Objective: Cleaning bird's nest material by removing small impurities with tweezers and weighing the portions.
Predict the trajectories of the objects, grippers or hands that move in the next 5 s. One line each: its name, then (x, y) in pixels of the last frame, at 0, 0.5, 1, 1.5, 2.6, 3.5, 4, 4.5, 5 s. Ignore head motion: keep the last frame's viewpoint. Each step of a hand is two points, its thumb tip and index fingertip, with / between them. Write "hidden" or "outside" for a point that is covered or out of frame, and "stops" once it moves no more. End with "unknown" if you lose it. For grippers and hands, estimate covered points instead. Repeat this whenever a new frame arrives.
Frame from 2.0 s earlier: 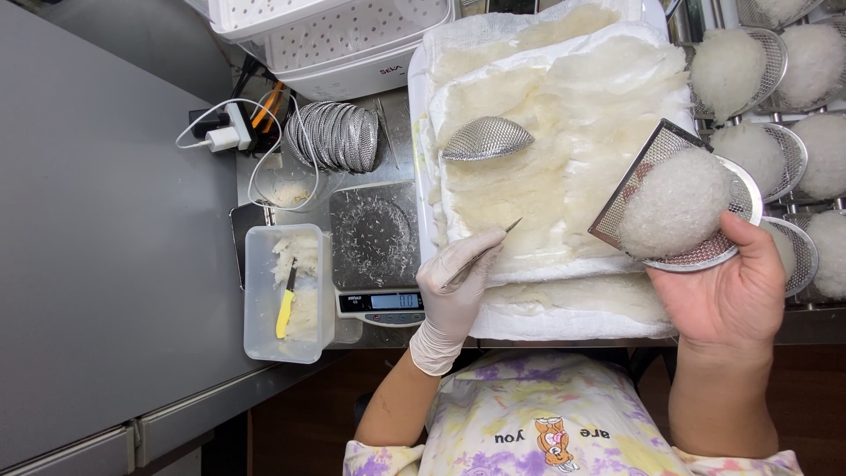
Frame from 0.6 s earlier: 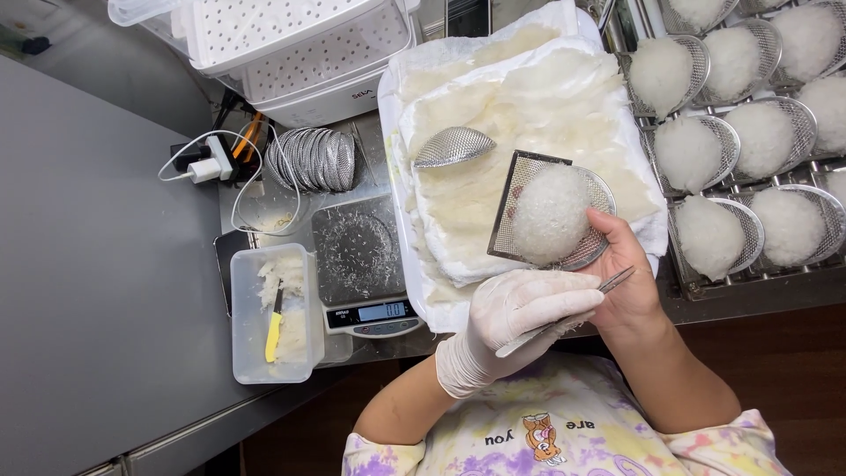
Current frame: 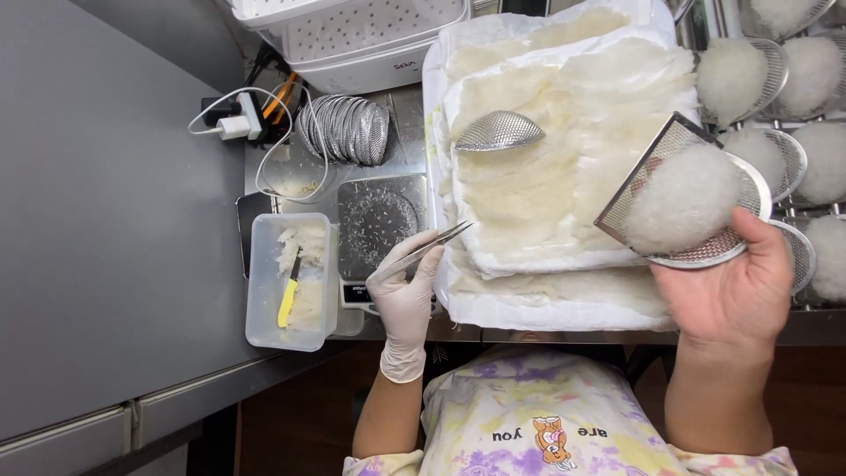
metal tweezers: (423, 250) (422, 229) (439, 220) (451, 215) (313, 256) (298, 269) (303, 270) (312, 248) (319, 241)
metal mesh mold with bird's nest: (683, 196) (684, 192) (678, 192) (689, 194) (659, 210) hidden hidden (556, 214) (530, 223)
thin sheet of bird's nest: hidden hidden hidden hidden (382, 235) (359, 225) stops
left hand: (438, 247)/(431, 234) (441, 224)/(443, 235) (460, 217)/(450, 240) (471, 207)/(471, 194) (336, 243)/(337, 236) (320, 255)/(310, 245) (322, 258)/(315, 248) (327, 236)/(324, 230) (334, 230)/(334, 223)
right hand: (735, 213)/(722, 155) (732, 209)/(720, 150) (726, 208)/(716, 150) (739, 212)/(729, 153) (700, 229)/(692, 151) unknown

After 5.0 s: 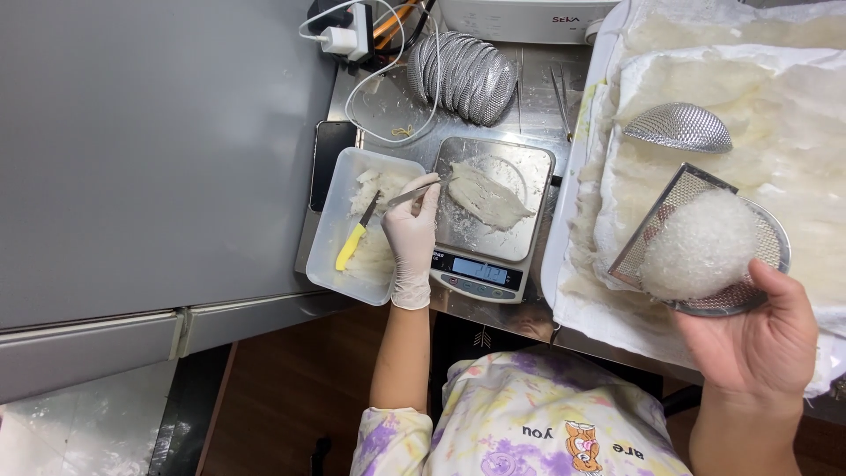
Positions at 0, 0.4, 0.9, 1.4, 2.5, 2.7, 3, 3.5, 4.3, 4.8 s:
metal tweezers: (415, 193) (428, 193) (425, 195) (464, 262) (622, 179) (592, 223) (585, 242) (583, 253) (573, 214) (577, 246)
metal mesh mold with bird's nest: (701, 243) (686, 237) (690, 246) (686, 230) (642, 273) (646, 265) (645, 259) (653, 260) (652, 262) (662, 261)
thin sheet of bird's nest: (486, 197) (496, 195) (498, 193) (588, 276) (667, 288) (653, 270) (648, 266) (656, 268) (655, 269) (666, 269)
left hand: (434, 186)/(436, 179) (444, 186)/(449, 177) (451, 186)/(457, 179) (515, 256)/(520, 244) (650, 197)/(658, 175) (637, 231)/(644, 204) (618, 247)/(628, 226) (617, 252)/(623, 232) (609, 217)/(611, 201) (614, 249)/(618, 228)
right hand: (754, 264)/(741, 207) (738, 251)/(721, 200) (745, 261)/(722, 205) (764, 236)/(730, 190) (683, 273)/(644, 252) (684, 264)/(651, 244) (679, 265)/(656, 248) (695, 264)/(666, 240) (696, 267)/(667, 239) (725, 259)/(681, 228)

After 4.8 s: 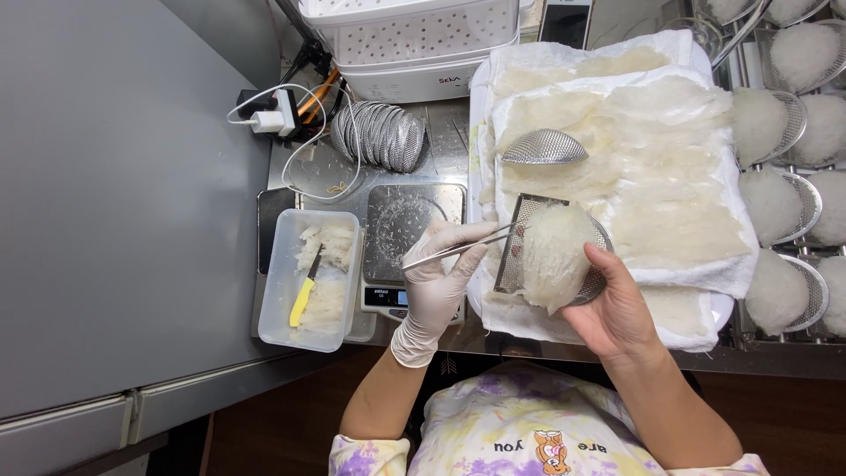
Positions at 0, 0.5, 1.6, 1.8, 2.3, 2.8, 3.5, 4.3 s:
metal tweezers: (461, 247) (478, 307) (479, 302) (486, 305) (502, 294) (508, 286) (495, 305) (491, 307)
metal mesh mold with bird's nest: (553, 251) (574, 238) (565, 251) (562, 253) (553, 255) (548, 251) stops
thin sheet of bird's nest: (555, 257) (575, 245) (565, 260) (561, 263) (552, 262) stops
left hand: (491, 244)/(488, 226) (499, 300)/(500, 288) (507, 301)/(510, 294) (516, 305)/(520, 296) (532, 288)/(532, 277) (531, 280)/(528, 263) (520, 296)/(515, 288) (517, 297)/(513, 287)
right hand: (591, 237)/(564, 222) (612, 228)/(589, 208) (561, 280)/(563, 246) (581, 259)/(568, 243) (587, 252)/(556, 241) (571, 255)/(553, 243) (568, 249)/(557, 238) (556, 252)/(553, 235)

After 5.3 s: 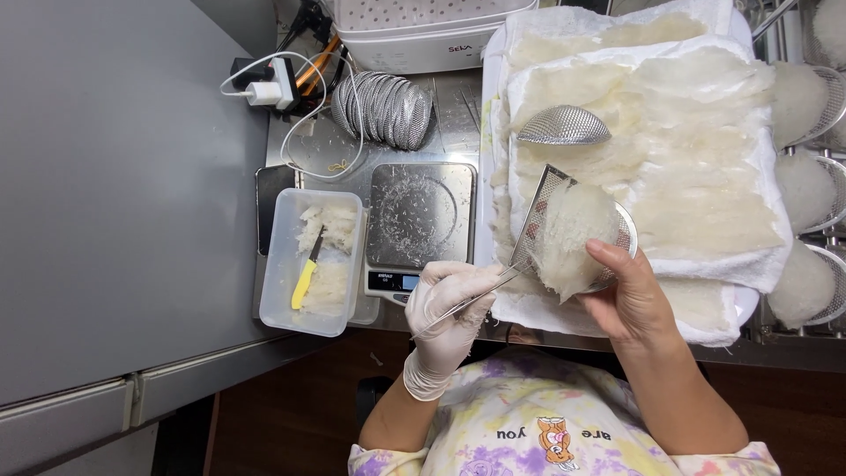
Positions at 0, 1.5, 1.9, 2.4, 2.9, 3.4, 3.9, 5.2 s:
metal tweezers: (469, 299) (461, 280) (455, 287) (463, 286) (494, 309) (486, 312) (494, 311) (496, 256)
metal mesh mold with bird's nest: (572, 233) (581, 216) (586, 211) (590, 209) (588, 209) (590, 209) (592, 209) (562, 228)
thin sheet of bird's nest: (574, 241) (582, 225) (587, 219) (593, 217) (593, 217) (594, 217) (596, 217) (562, 236)
left hand: (498, 292)/(495, 281) (484, 269)/(482, 263) (476, 277)/(476, 271) (483, 277)/(484, 272) (520, 304)/(520, 294) (510, 302)/(515, 295) (514, 301)/(521, 295) (521, 251)/(518, 231)
right hand: (591, 240)/(589, 217) (581, 237)/(603, 198) (589, 231)/(606, 194) (594, 227)/(610, 192) (588, 237)/(606, 197) (588, 233)/(606, 196) (590, 234)/(607, 197) (560, 248)/(569, 215)

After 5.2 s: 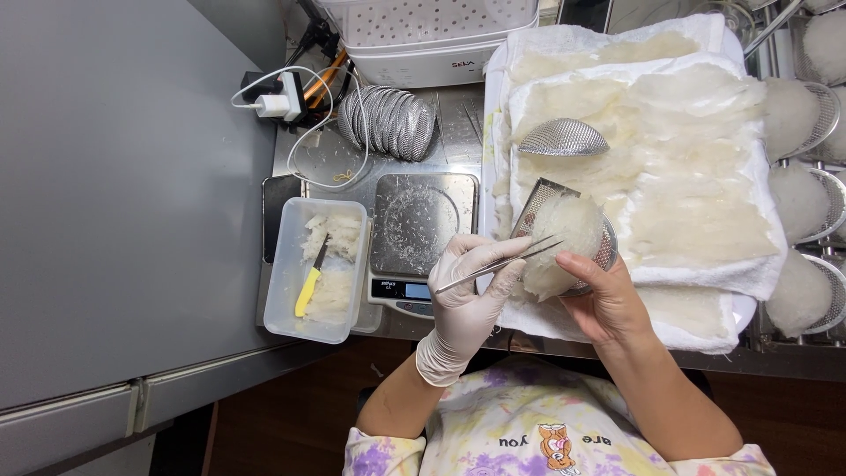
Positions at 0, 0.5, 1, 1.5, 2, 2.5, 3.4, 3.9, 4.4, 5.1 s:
metal tweezers: (497, 264) (485, 293) (489, 307) (498, 286) (498, 296) (486, 302) (299, 301) (309, 298) (299, 297) (330, 292)
metal mesh mold with bird's nest: (562, 238) (559, 242) (556, 242) (553, 243) (553, 243) (553, 245) (459, 270) (448, 274) (436, 282) (437, 281)
thin sheet of bird's nest: (562, 246) (560, 247) (557, 247) (552, 248) (554, 248) (555, 250) (461, 273) (450, 277) (439, 283) (440, 283)
left hand: (522, 260)/(519, 240) (511, 284)/(507, 268) (514, 297)/(512, 288) (518, 285)/(516, 273) (522, 289)/(524, 279) (505, 304)/(508, 291) (312, 292)/(311, 281) (322, 288)/(321, 280) (311, 286)/(314, 279) (335, 289)/(343, 276)
right hand: (560, 257)/(568, 225) (575, 252)/(579, 227) (569, 245)/(578, 218) (564, 241)/(568, 219) (562, 238)/(566, 217) (574, 237)/(568, 218) (482, 261)/(471, 235) (465, 264)/(460, 240) (450, 272)/(448, 255) (451, 273)/(449, 255)

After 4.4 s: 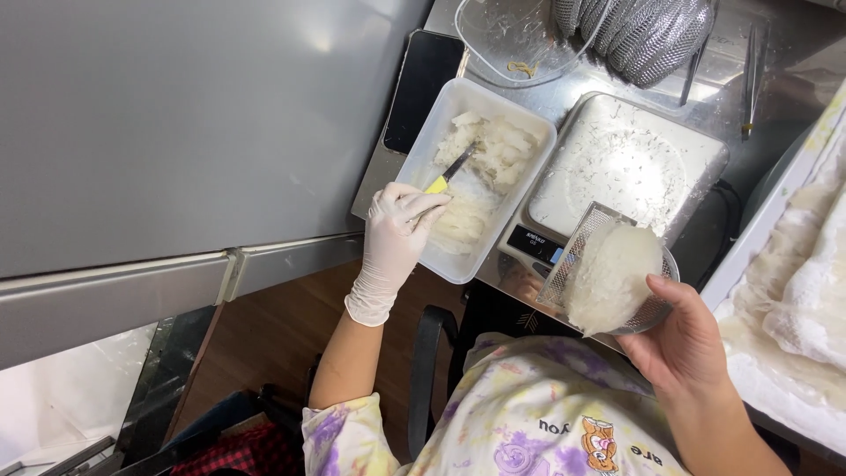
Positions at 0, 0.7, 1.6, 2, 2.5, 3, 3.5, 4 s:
metal tweezers: (423, 216) (456, 221) (452, 266) (534, 302) (554, 296) (545, 295) (556, 280) (563, 295)
metal mesh mold with bird's nest: (609, 274) (613, 274) (616, 255) (609, 254) (618, 255) (615, 255) (604, 256) (601, 257)
thin sheet of bird's nest: (613, 278) (617, 278) (620, 259) (613, 260) (622, 260) (618, 260) (607, 263) (604, 263)
left hand: (440, 207)/(447, 202) (460, 218)/(480, 209) (480, 262)/(485, 257) (571, 303)/(574, 296) (586, 295)/(590, 290) (581, 294)/(584, 288) (583, 278)/(587, 272) (592, 290)/(594, 280)
right hand: (651, 279)/(634, 244) (651, 281)/(636, 246) (697, 246)/(638, 217) (683, 251)/(627, 224) (712, 257)/(633, 220) (698, 255)/(621, 218) (665, 252)/(609, 225) (653, 250)/(609, 231)

